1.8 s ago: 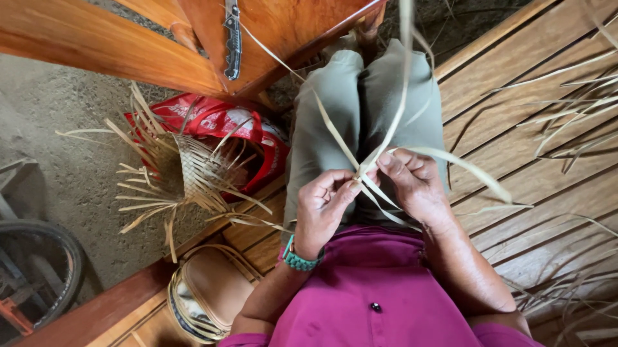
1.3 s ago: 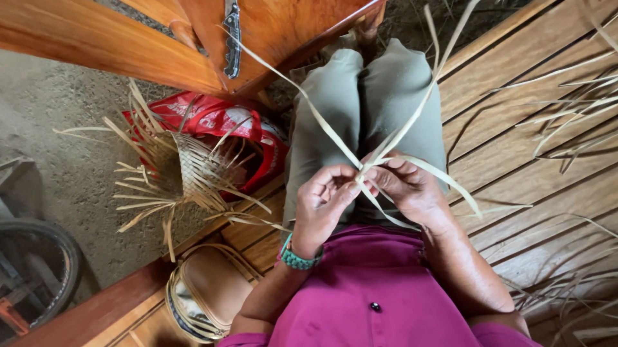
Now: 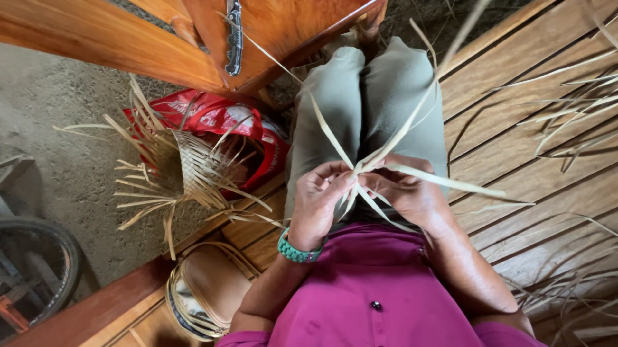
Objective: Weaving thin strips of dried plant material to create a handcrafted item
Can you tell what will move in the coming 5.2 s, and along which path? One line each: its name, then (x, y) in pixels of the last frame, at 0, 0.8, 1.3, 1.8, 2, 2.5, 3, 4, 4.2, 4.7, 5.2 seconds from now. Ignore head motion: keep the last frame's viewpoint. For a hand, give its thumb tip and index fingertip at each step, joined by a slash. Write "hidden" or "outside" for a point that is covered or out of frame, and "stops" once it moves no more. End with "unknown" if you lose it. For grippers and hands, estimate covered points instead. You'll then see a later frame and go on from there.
left hand: (354, 176)/(353, 170) (353, 170)/(353, 166) (355, 173)/(354, 167) (345, 166)/(345, 162) (348, 167)/(347, 163) (351, 168)/(350, 164) (347, 165)/(347, 161) (353, 179)/(348, 167) (354, 181)/(350, 171) (351, 173)/(351, 166) (351, 172)/(348, 165)
right hand: (358, 182)/(361, 170) (366, 170)/(366, 162) (353, 160)/(360, 157) (351, 192)/(354, 174) (354, 190)/(351, 180) (348, 185)/(353, 171) (350, 186)/(361, 163) (358, 177)/(359, 173) (354, 177)/(357, 170) (352, 175)/(353, 172) (347, 177)/(353, 163)

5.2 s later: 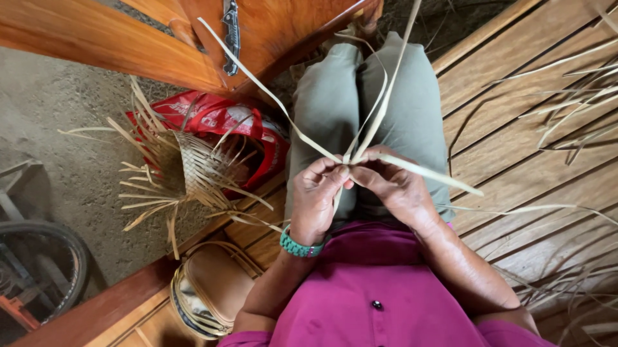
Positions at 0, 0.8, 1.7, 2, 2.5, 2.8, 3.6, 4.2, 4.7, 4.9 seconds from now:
small plait of dried palm strips: (348, 164) (351, 164) (347, 160) (347, 143) (345, 132) (346, 135) (353, 137) stops
left hand: (348, 169)/(345, 162) (351, 168)/(351, 158) (346, 160)/(346, 155) (347, 146)/(347, 140) (343, 139)/(346, 133) (347, 142)/(349, 135) (354, 143)/(357, 134) (350, 144)/(350, 136) stops
right hand: (344, 173)/(350, 159) (347, 163)/(347, 166) (354, 169)/(348, 164) (363, 143)/(361, 135) (354, 129)/(354, 122) (350, 135)/(355, 127) (363, 132)/(361, 134) (360, 141)/(363, 132) (351, 142)/(355, 131) (361, 139)/(364, 125)

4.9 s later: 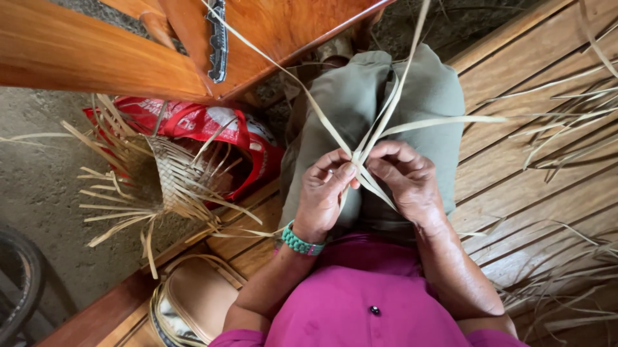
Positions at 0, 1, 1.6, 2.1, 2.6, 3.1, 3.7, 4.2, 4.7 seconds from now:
small plait of dried palm strips: (356, 161) (355, 164) (356, 168) (361, 174) (359, 184) (364, 184) (364, 185) stops
left hand: (353, 168)/(351, 158) (354, 167)/(353, 159) (357, 174)/(355, 166) (357, 175)/(358, 171) (358, 180)/(359, 179) (362, 180)/(364, 179) (363, 182)/(362, 184) stops
right hand: (365, 166)/(369, 152) (375, 158)/(377, 157) (367, 164)/(363, 160) (381, 175)/(365, 171) (370, 197)/(354, 194) (370, 208)/(366, 194) (392, 191)/(392, 182) (436, 153)/(430, 158) (421, 154)/(412, 130)

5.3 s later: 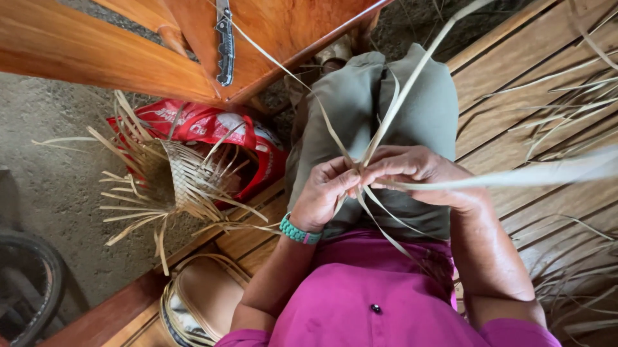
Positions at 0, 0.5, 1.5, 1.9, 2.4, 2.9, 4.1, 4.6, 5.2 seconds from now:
left hand: (360, 175)/(362, 175) (367, 173)/(369, 171) (360, 175)/(358, 174) (358, 174)/(355, 171) (357, 175)/(354, 158) (357, 173)/(355, 155) (347, 167)/(349, 165) stops
right hand: (368, 187)/(359, 186) (373, 153)/(369, 155) (365, 171)/(369, 160) (359, 178)/(363, 165) (364, 160)/(363, 161) (359, 167)/(360, 162) (360, 197)/(359, 183) (366, 184)/(363, 186) (361, 183)/(359, 180)

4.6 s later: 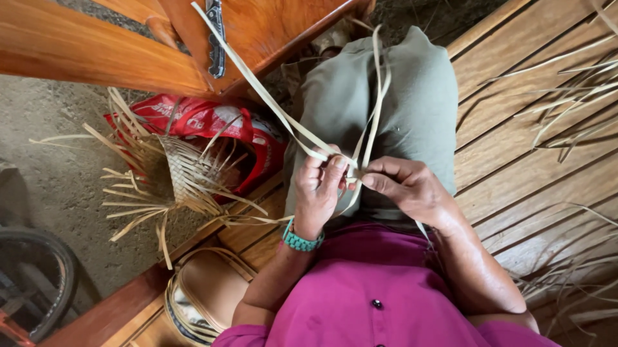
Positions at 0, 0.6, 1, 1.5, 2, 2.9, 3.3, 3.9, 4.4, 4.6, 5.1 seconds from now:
left hand: (341, 157)/(346, 158) (342, 159)/(345, 157) (339, 157)/(344, 156) (345, 165)/(346, 153) (353, 179)/(353, 170) (348, 164)/(348, 159) (348, 165)/(347, 161) (349, 169)/(352, 163) (349, 168)/(349, 159) (348, 168)/(350, 159) (354, 169)/(358, 161)
right hand: (362, 176)/(359, 178) (357, 175)/(354, 172) (355, 171)/(354, 163) (356, 166)/(356, 160) (361, 167)/(359, 165) (364, 172)/(360, 159) (363, 168)/(362, 165) (361, 165)/(358, 163) (360, 170)/(353, 169) (370, 165)/(361, 172) (363, 160)/(361, 159)

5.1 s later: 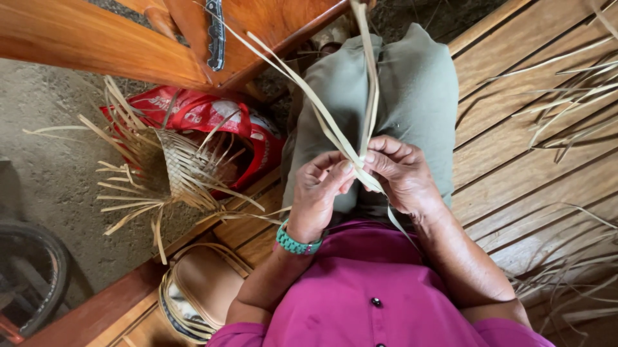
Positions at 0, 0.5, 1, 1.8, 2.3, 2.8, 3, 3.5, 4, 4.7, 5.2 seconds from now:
small plait of dried palm strips: (357, 164) (353, 161) (352, 159) (345, 157) (354, 161) stops
left hand: (353, 164)/(356, 156) (346, 161)/(348, 154) (347, 161)/(346, 152) (338, 157)/(337, 153) (339, 157)/(351, 157) (350, 162)/(351, 152) (348, 163)/(350, 155) (350, 166)/(355, 156) (353, 166)/(345, 158) (354, 165)/(350, 155) (349, 161)/(352, 157)
right hand: (362, 155)/(360, 154) (357, 167)/(348, 166) (361, 170)/(365, 153) (434, 147)/(436, 124) (363, 170)/(361, 167) (358, 164)/(353, 167) (356, 164)/(352, 162) (354, 168)/(353, 168) (351, 168)/(352, 168) (356, 163)/(355, 164) (357, 160)/(355, 170)

